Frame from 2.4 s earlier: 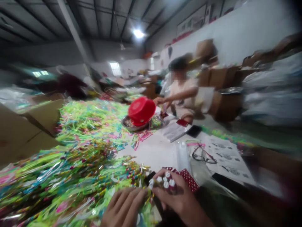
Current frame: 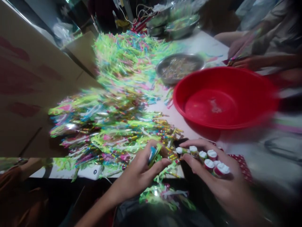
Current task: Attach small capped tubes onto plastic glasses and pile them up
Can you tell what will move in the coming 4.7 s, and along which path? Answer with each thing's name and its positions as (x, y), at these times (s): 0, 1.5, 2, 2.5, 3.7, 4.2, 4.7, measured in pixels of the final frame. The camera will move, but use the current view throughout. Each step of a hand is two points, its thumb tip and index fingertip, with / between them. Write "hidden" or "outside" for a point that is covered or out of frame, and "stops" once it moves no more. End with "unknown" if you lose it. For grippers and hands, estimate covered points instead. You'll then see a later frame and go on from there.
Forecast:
bunch of small white-capped tubes: (211, 163) (196, 180) (172, 133) (189, 163) (245, 226) (220, 204) (205, 190)
bunch of pink and blue plastic glasses: (163, 192) (163, 192) (163, 192) (163, 192) (163, 192) (170, 201) (172, 211)
green plastic glasses: (159, 151) (170, 164) (135, 130) (160, 159) hidden hidden hidden
left hand: (168, 158)/(167, 158) (158, 166)/(170, 157) (120, 138)/(120, 133) (154, 164)/(157, 158) unknown
right hand: (184, 151)/(183, 147) (186, 176)/(174, 162) (165, 130)/(162, 129) (169, 158)/(169, 150) (228, 209)/(224, 203) (213, 209)/(205, 201) (196, 184)/(195, 183)

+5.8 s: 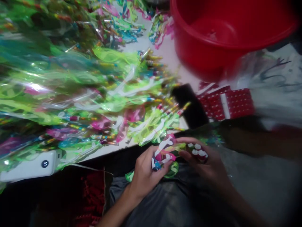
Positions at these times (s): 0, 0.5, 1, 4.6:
bunch of small white-capped tubes: (198, 152) (165, 174) (184, 163) (174, 157)
bunch of pink and blue plastic glasses: (163, 154) (130, 158) (113, 182) (106, 134)
lime-green plastic glasses: (178, 148) (156, 175) (161, 152) hidden
green plastic glasses with white arms: hidden (123, 140) (115, 178) hidden
left hand: (170, 161)/(164, 153) (136, 146)/(137, 146) (123, 175)/(123, 177) (96, 108)/(129, 125)
right hand: (179, 150)/(176, 143) (169, 176)/(152, 166) (165, 163)/(165, 159) (145, 147)/(143, 133)

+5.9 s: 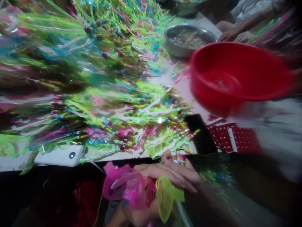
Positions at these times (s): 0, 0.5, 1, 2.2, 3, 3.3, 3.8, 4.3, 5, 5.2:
bunch of small white-capped tubes: (179, 158) (185, 165) (200, 189) (200, 111) (180, 151) (204, 165) (209, 176) (211, 182) (199, 192) (192, 161)
bunch of pink and blue plastic glasses: (134, 187) (113, 216) outside hidden (138, 179) (145, 183) (164, 173) (166, 181) (171, 196) (132, 184)
green plastic glasses with white arms: (168, 197) (146, 178) (145, 200) hidden hidden hidden hidden hidden hidden hidden
yellow plastic glasses with white arms: hidden hidden hidden hidden (129, 145) (139, 153) (175, 154) (166, 158) (163, 160) (151, 150)
left hand: (172, 209)/(181, 188) (141, 175)/(144, 167) (148, 187)/(146, 186) unknown
right hand: (164, 158)/(162, 163) (167, 166)/(160, 149) (170, 185)/(167, 178) (179, 113)/(174, 107) (159, 147)/(156, 142) (173, 154)/(168, 150) (177, 160)/(173, 158) (177, 166)/(174, 140) (177, 166)/(170, 163) (178, 145)/(171, 142)

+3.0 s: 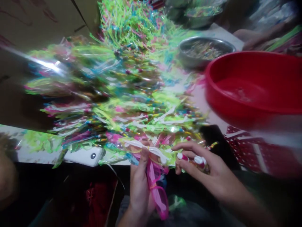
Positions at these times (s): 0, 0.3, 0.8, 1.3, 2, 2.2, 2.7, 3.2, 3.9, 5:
bunch of small white-capped tubes: (198, 163) (225, 181) (232, 194) (235, 200) (221, 209) (212, 175) (194, 81) (205, 177) (221, 178) (253, 170)
bunch of pink and blue plastic glasses: (155, 186) (162, 190) (180, 184) (184, 193) (190, 209) (151, 189) (81, 152) (105, 163) (151, 157) (184, 197)
yellow plastic glasses with white arms: (146, 151) (157, 160) (192, 166) (183, 168) (180, 170) (168, 159) (170, 84) hidden hidden hidden
pink plastic glasses with white arms: hidden hidden hidden hidden hidden hidden hidden (143, 155) (172, 148) (181, 159)
left hand: (154, 148)/(146, 143) (162, 153)/(159, 155) (173, 174)/(184, 163) unknown
right hand: (176, 157)/(172, 151) (191, 165)/(185, 160) (196, 171)/(191, 169) (195, 178)/(192, 151) (195, 178)/(188, 174) (196, 156)/(188, 153) (183, 83)/(181, 83) (169, 178)/(178, 182) (190, 161)/(185, 168) (213, 156)/(203, 151)

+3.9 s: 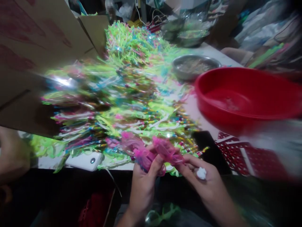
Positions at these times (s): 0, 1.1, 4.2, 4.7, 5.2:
bunch of small white-capped tubes: (201, 173) (219, 163) (171, 82) (172, 87) (192, 100)
bunch of pink and blue plastic glasses: (144, 156) (169, 188) hidden hidden (135, 152)
pink plastic glasses with white arms: (166, 151) (174, 160) (149, 126) stops
left hand: (159, 150)/(155, 140) (178, 171)/(184, 159) unknown
right hand: (176, 160)/(175, 167) (191, 153)/(185, 149) (170, 89)/(172, 87) (171, 93)/(173, 91) (178, 101)/(177, 104)

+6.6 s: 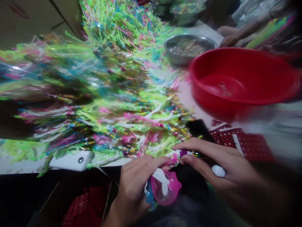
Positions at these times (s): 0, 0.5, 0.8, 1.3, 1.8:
bunch of small white-capped tubes: (218, 171) (211, 176) (200, 182) (191, 92) (151, 151)
bunch of pink and blue plastic glasses: (161, 187) (179, 196) (174, 192) (113, 147) (101, 154)
pink plastic glasses with white arms: (169, 160) (169, 159) (162, 159) (152, 92) (142, 109)
small tube with purple and white cap: (185, 153) (184, 154) (177, 160) (175, 90) (169, 109)
left hand: (167, 175)/(172, 162) (163, 170)/(170, 158) (162, 170)/(167, 160) (99, 133)/(120, 132) (93, 141)/(111, 145)
right hand: (182, 153)/(174, 151) (186, 158)/(172, 149) (177, 159)/(172, 162) (177, 89)/(176, 90) (149, 154)/(141, 147)

